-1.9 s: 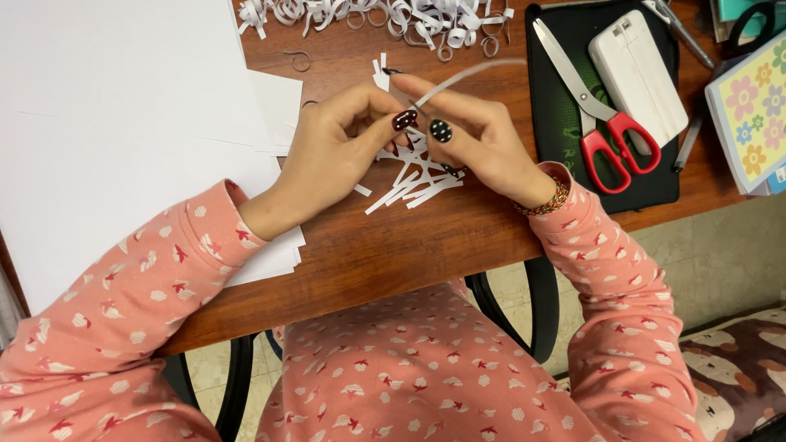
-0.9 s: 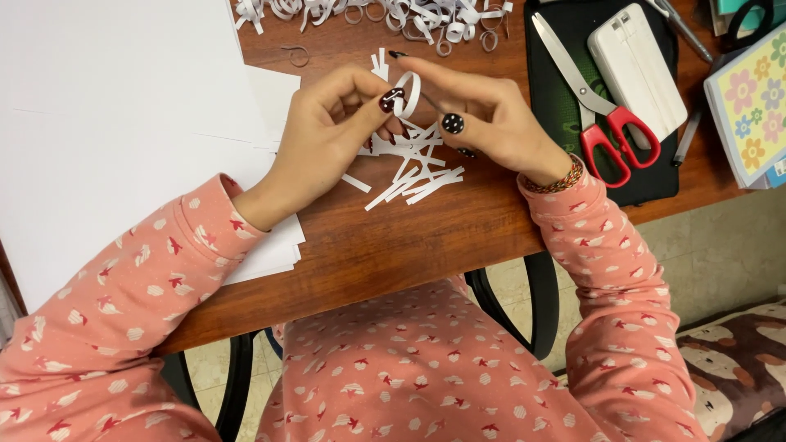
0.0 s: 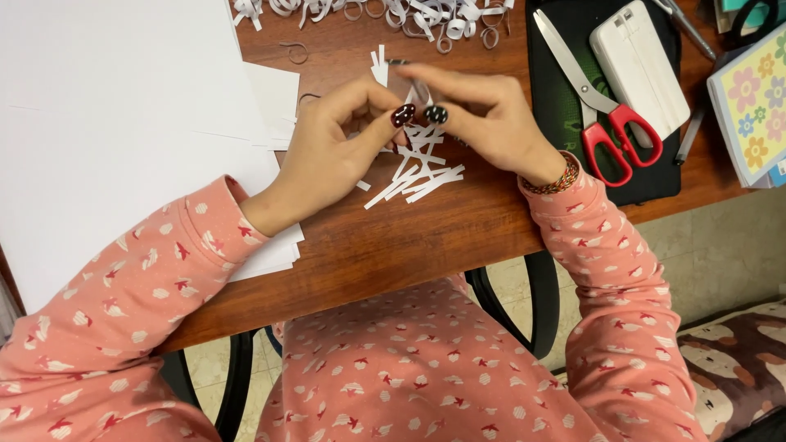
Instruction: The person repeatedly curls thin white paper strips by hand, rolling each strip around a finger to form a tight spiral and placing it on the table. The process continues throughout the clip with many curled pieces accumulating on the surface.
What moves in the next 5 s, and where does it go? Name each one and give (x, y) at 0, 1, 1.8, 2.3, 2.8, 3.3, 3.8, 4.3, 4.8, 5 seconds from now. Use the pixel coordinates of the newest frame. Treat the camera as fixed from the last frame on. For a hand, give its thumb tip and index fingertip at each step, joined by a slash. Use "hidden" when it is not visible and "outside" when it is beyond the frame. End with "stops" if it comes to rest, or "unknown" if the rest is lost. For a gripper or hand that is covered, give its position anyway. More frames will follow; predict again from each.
small clear plastic ruler: (420, 91) (438, 81) hidden hidden (473, 25) (466, 53) (466, 74) (481, 72) (481, 74) (476, 80)
white paper strip: (416, 92) (422, 73) hidden hidden hidden hidden hidden hidden hidden hidden
right hand: (429, 107)/(408, 67) (430, 94)/(424, 46) (496, 32)/outside (497, 33)/outside (479, 43)/outside (472, 78)/(434, 38) (467, 86)/(444, 109) (455, 85)/(461, 91) (463, 74)/(484, 86) (471, 91)/(481, 90)

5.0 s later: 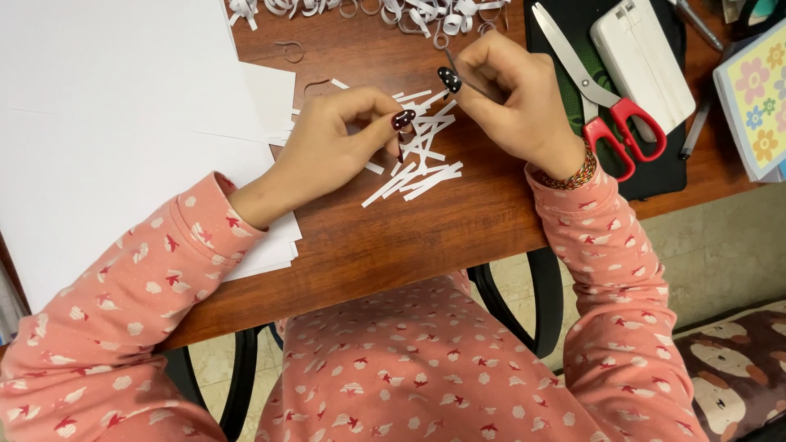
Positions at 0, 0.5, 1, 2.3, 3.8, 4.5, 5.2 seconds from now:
small clear plastic ruler: (469, 76) (419, 99) (403, 108) (413, 91) (424, 102) hidden hidden
white paper strip: (427, 102) (414, 70) (406, 118) (406, 92) (395, 91) hidden hidden
right hand: (465, 87)/(474, 86) (443, 110)/(390, 77) (418, 117)/(392, 101) (416, 107)/(396, 71) (424, 115)/(393, 60) (466, 41)/outside (468, 48)/(440, 7)

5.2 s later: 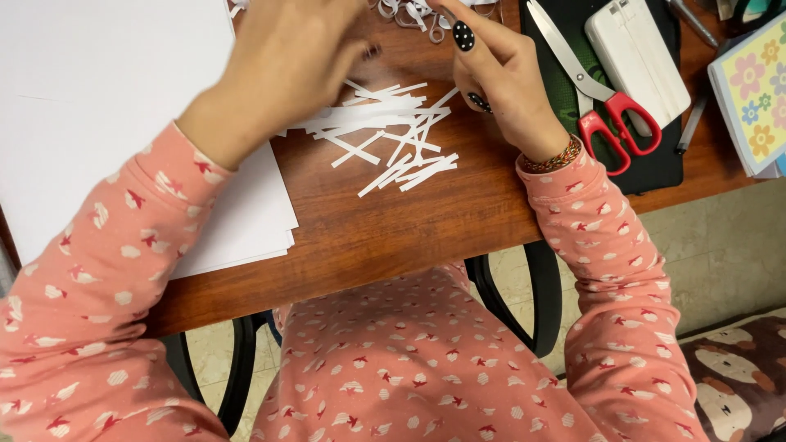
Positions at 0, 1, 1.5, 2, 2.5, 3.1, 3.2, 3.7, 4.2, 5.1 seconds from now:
small clear plastic ruler: hidden (484, 33) (500, 33) (467, 52) (431, 73) (429, 83) (452, 84) (413, 88) (416, 89) (422, 91)
white paper strip: hidden (412, 60) (415, 62) (437, 62) (435, 46) (405, 37) (391, 28) (408, 38) (436, 90) (398, 72)
left hand: (382, 72)/(361, 50) (372, 73)/(366, 89) (373, 79)/(369, 96) (389, 100)/(390, 67) (384, 87)/(394, 99) (377, 75)/(384, 87) (368, 64)/(379, 77) (380, 80)/(386, 94) (383, 92)/(390, 108) (380, 88)/(390, 104)
right hand: (460, 34)/outside (450, 42)/(435, 29) (454, 36)/(460, 45) (496, 18)/(509, 37) (448, 82)/(398, 42) (423, 103)/(403, 71) (427, 92)/(424, 84) (434, 82)/(392, 46) (422, 100)/(394, 84) (468, 32)/(468, 63)

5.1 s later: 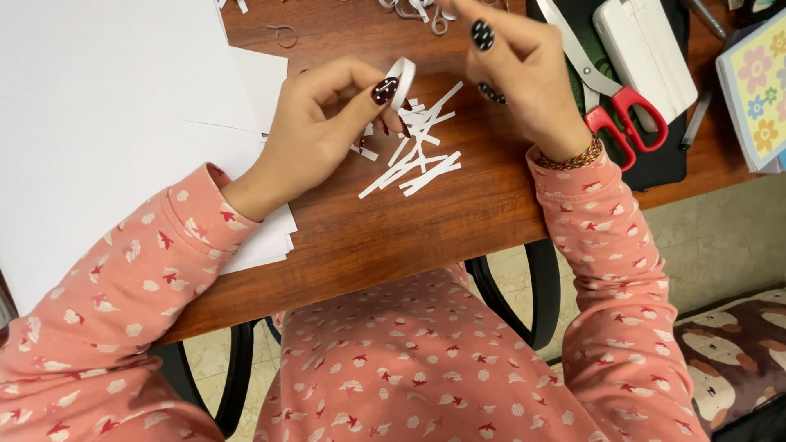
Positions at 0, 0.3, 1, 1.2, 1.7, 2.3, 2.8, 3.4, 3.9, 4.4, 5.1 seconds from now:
small clear plastic ruler: (428, 91) (430, 92) hidden hidden hidden hidden (462, 53) (543, 10) (500, 51) (446, 100) (531, 8)
white paper strip: (404, 72) (413, 82) (410, 97) (421, 85) hidden hidden hidden hidden hidden hidden hidden
white paper strip: hidden hidden hidden hidden hidden hidden (395, 87) (422, 65) (426, 89) (364, 168) (426, 43)
left hand: (385, 90)/(395, 106) (392, 91)/(397, 114) (400, 109)/(401, 127) (397, 102)/(398, 119) unknown
right hand: (478, 28)/(476, 60) (428, 106)/(397, 62) outside/(527, 51) outside/(519, 57) (486, 15)/(454, 32) (494, 17)/(464, 56) (437, 76)/(423, 48) (489, 29)/(501, 39) (466, 70)/(470, 70) (422, 111)/(435, 112) (541, 10)/(466, 5)

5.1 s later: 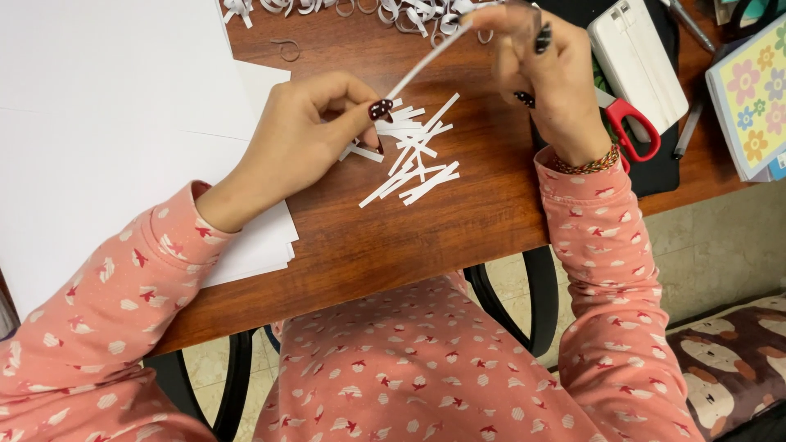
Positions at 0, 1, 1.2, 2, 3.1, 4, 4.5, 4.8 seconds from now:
small clear plastic ruler: (526, 29) (405, 107) (453, 36) (406, 114) hidden (437, 52) hidden hidden
white paper strip: (426, 60) (451, 130) (423, 70) (403, 116) (427, 70) (421, 86) hidden hidden
left hand: (374, 109)/(381, 121) (378, 119)/(386, 135) (382, 130)/(390, 145) (385, 122)/(400, 129) (384, 132)/(393, 147) (389, 141)/(397, 157) (330, 6)/(340, 5) unknown
right hand: (535, 32)/(464, 25) (415, 118)/(386, 94) (458, 51)/(440, 13) (408, 128)/(379, 87) (464, 38)/outside (437, 67)/(429, 20) (489, 21)/outside (472, 32)/outside

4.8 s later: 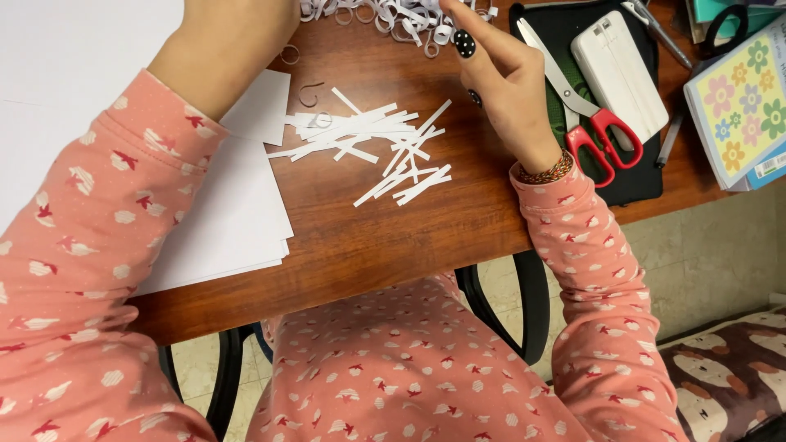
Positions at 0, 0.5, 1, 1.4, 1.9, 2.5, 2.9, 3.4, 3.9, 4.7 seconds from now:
small clear plastic ruler: hidden hidden hidden (397, 103) (459, 56) (417, 95) (410, 98) (413, 89) (415, 80) (397, 109)
white paper strip: hidden hidden hidden (381, 99) (405, 67) (436, 71) (421, 103) (413, 97) (402, 84) (399, 120)
right hand: (461, 40)/(448, 4) (455, 57)/(437, 16) (446, 65)/(418, 33) (413, 121)/(388, 87) (469, 69)/(430, 26) (434, 105)/(395, 74) (406, 111)/(392, 72) (510, 15)/outside (413, 97)/(402, 57) (401, 128)/(386, 89)

